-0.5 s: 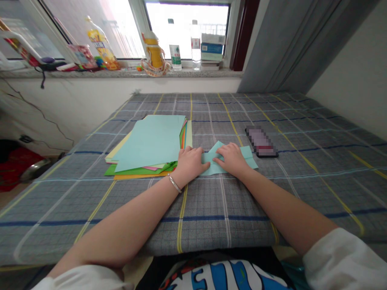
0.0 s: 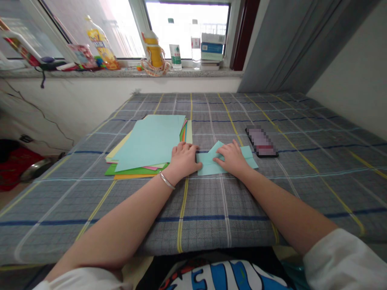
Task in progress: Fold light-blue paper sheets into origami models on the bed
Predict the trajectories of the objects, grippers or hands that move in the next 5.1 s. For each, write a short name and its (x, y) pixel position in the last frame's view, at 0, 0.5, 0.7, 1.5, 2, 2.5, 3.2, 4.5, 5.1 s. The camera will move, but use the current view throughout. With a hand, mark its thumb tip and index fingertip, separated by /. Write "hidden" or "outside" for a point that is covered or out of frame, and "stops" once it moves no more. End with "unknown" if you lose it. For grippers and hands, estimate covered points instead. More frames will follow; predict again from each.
folded light-blue origami paper: (219, 160) (219, 160) (219, 160) (221, 159) (223, 159) (227, 161) (225, 150) (221, 148) (221, 160)
left hand: (200, 163)/(198, 149) (199, 157)/(203, 153) (205, 164)/(208, 165) (200, 168)/(204, 168) (197, 160)/(194, 165) (212, 173)/(217, 160) (210, 167)/(218, 146) (201, 150)/(204, 150) (203, 153)/(202, 147)
right hand: (214, 158)/(216, 155) (214, 157)/(213, 151) (213, 160)/(212, 158) (235, 156)/(231, 142) (253, 152)/(241, 143) (238, 154)/(238, 154) (229, 149)/(228, 146) (234, 152)/(237, 138) (239, 160)/(246, 164)

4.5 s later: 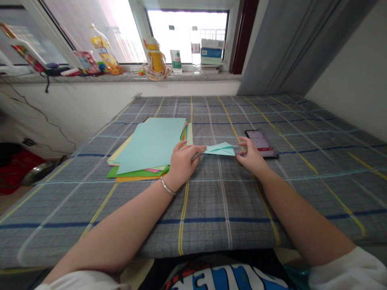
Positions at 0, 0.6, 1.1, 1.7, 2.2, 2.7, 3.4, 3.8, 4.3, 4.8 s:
folded light-blue origami paper: (221, 150) (221, 162) (222, 166) (222, 167) (220, 161) (220, 159) (224, 160) stops
left hand: (201, 153)/(204, 152) (203, 155)/(203, 149) (208, 164)/(215, 159) (217, 184)/(223, 170) (216, 174)/(211, 173) (213, 163)/(209, 160) (219, 171)/(222, 161) (222, 178)/(227, 162) (224, 181)/(231, 165) (224, 181)/(232, 165)
right hand: (234, 154)/(236, 140) (239, 162)/(246, 166) (237, 165)/(229, 156) (231, 183)/(221, 169) (231, 173)/(226, 173) (226, 162)/(228, 161) (227, 161)/(230, 160) (237, 160)/(239, 161) (245, 163)/(249, 164) (245, 163)/(248, 164)

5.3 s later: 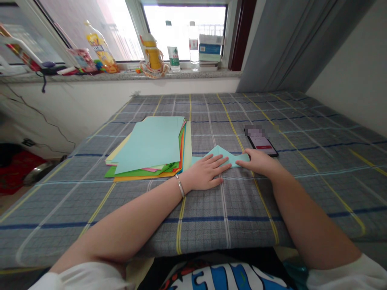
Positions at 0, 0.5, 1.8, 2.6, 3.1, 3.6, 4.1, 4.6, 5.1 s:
left hand: (223, 181)/(231, 166) (222, 181)/(231, 166) (214, 165)/(220, 160) (212, 167)/(216, 148) (197, 167)/(202, 143) (193, 168)/(200, 151) (191, 168)/(201, 155) (196, 158)/(200, 155) (197, 159)/(201, 157)
right hand: (236, 162)/(242, 159) (232, 165)/(241, 158) (222, 164)/(227, 163) (221, 167)/(230, 162) (230, 168)/(239, 163) (242, 168)/(250, 164) (252, 165)/(252, 165) (241, 155)/(248, 159) (244, 150)/(246, 148)

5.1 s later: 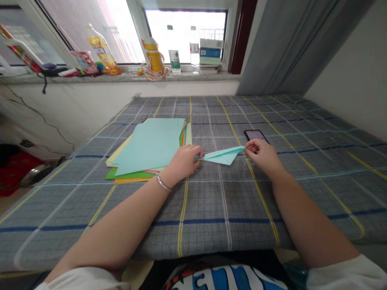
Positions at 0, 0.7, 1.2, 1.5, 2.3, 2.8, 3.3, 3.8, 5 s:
folded light-blue origami paper: (223, 156) (218, 164) (220, 161) (221, 160) (226, 159) (224, 159) (224, 159) (227, 158) (224, 162)
left hand: (198, 161)/(202, 159) (206, 164)/(210, 157) (199, 173)/(204, 170) (202, 172)/(206, 170) (205, 176)/(204, 173) (202, 176)/(208, 171) (200, 176)/(208, 170) (209, 180)/(210, 172) (213, 177)/(216, 173)
right hand: (244, 152)/(246, 150) (226, 168)/(224, 166) (214, 184)/(212, 180) (210, 181)/(214, 182) (211, 175)/(211, 176) (219, 176)/(212, 183) (219, 179)/(212, 180) (214, 180)/(216, 177) (229, 164)/(225, 160)

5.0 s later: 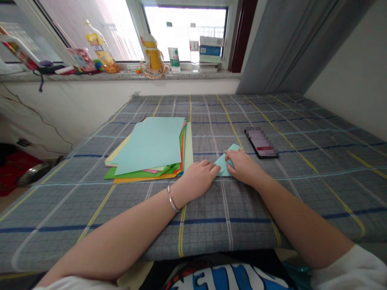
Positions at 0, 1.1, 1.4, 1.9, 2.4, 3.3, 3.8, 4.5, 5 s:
folded light-blue origami paper: (224, 162) (216, 152) (219, 148) (211, 154) (211, 157) stops
left hand: (213, 176)/(217, 173) (211, 165)/(212, 162) (215, 167)/(221, 166) (222, 179)/(228, 174) (216, 180)/(226, 178) (215, 178)/(225, 173) (215, 179)/(222, 178) (219, 183)/(227, 181) (219, 183)/(231, 181)
right hand: (229, 163)/(225, 160) (224, 161)/(224, 158) (225, 159)/(227, 157) (225, 159)/(220, 156) (233, 174)/(232, 174) (233, 184)/(231, 179) (228, 175)/(235, 176) (233, 178)/(229, 181) (241, 181)/(232, 182)

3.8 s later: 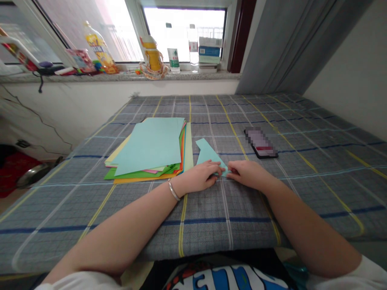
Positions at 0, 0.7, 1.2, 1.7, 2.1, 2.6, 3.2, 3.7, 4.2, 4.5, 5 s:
folded light-blue origami paper: (209, 156) (209, 157) (211, 158) (213, 158) (213, 158) (213, 159) (212, 153) (228, 180) (217, 163) (217, 165) (211, 158)
left hand: (215, 179)/(222, 178) (219, 182)/(227, 181) (219, 183)/(231, 181) (216, 182)/(226, 181) (216, 177)/(223, 177) (214, 168)/(208, 153) (216, 159)/(215, 145) (223, 193)/(240, 183) (217, 174)/(221, 159) (217, 174)/(223, 159) (219, 175)/(224, 174)
right hand: (228, 175)/(235, 176) (232, 178)/(228, 181) (241, 181)/(232, 182) (246, 181)/(238, 184) (238, 169)/(236, 169) (226, 173)/(226, 161) (232, 162)/(231, 162) (235, 166)/(222, 154) (231, 176)/(225, 162) (234, 176)/(225, 165) (235, 175)/(226, 177)

